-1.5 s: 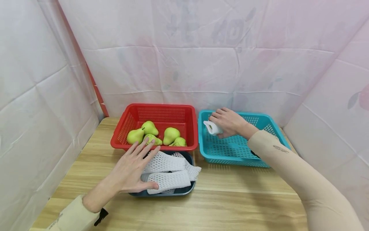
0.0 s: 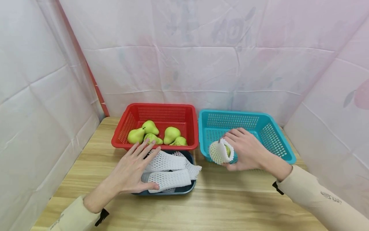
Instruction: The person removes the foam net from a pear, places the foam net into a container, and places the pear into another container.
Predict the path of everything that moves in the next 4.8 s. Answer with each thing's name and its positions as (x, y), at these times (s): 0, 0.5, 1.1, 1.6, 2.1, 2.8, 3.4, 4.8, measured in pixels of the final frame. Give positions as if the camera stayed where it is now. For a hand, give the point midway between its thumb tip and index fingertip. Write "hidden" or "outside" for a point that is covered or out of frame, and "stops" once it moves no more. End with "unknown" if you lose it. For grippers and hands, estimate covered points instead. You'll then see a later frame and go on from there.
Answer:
green pear: (219, 152) (219, 172) (213, 197) (206, 205) (205, 206) (205, 206) (205, 206) (195, 189)
white foam net: (221, 151) (223, 171) (215, 195) (207, 204) (207, 205) (209, 203) (210, 203) (207, 192)
right hand: (229, 156) (229, 176) (222, 201) (215, 211) (214, 211) (213, 208) (215, 210) (206, 193)

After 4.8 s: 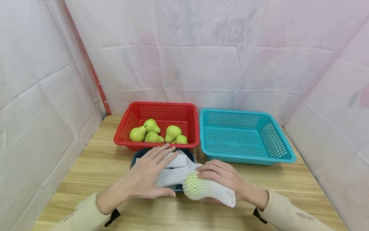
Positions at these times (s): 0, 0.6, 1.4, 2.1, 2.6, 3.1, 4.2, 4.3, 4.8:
green pear: (196, 185) (190, 180) (186, 178) (182, 174) (179, 169) (178, 169) (183, 170) (184, 170) (186, 168)
white foam net: (208, 189) (202, 183) (199, 182) (194, 178) (190, 173) (189, 172) (192, 171) (192, 172) (196, 171)
left hand: (183, 174) (193, 182) (196, 182) (190, 177) (185, 173) (184, 171) (190, 173) (191, 174) (184, 171)
right hand: (206, 190) (201, 183) (200, 179) (204, 186) (213, 181) (201, 172) (192, 172) (192, 172) (195, 170)

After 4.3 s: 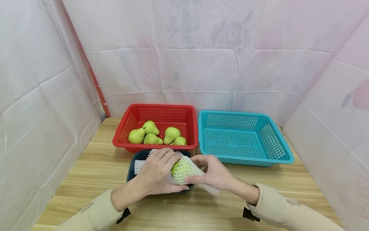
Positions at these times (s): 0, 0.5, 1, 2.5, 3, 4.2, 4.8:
green pear: (183, 172) (185, 169) (186, 170) (178, 166) (171, 164) (142, 150) (142, 150)
white foam net: (191, 173) (194, 172) (196, 172) (189, 166) (189, 166) (175, 168) (170, 172)
left hand: (190, 175) (183, 172) (183, 171) (180, 167) (176, 166) (143, 150) (143, 150)
right hand: (191, 174) (194, 171) (195, 171) (199, 165) (202, 166) (186, 170) (180, 170)

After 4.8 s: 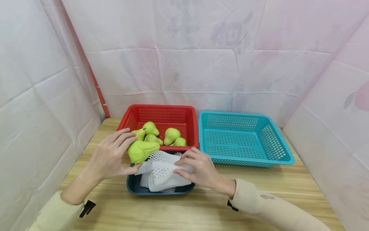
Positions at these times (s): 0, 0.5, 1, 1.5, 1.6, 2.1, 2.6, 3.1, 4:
green pear: (141, 151) (141, 150) (141, 150) (140, 149) (139, 149) (140, 149) (143, 149) (149, 147) (157, 135)
white foam net: (170, 173) (171, 171) (170, 175) (171, 164) (172, 164) (173, 170) (175, 176) stops
right hand: (180, 171) (180, 168) (180, 175) (179, 164) (179, 165) (180, 171) (181, 178) (189, 178) (218, 173)

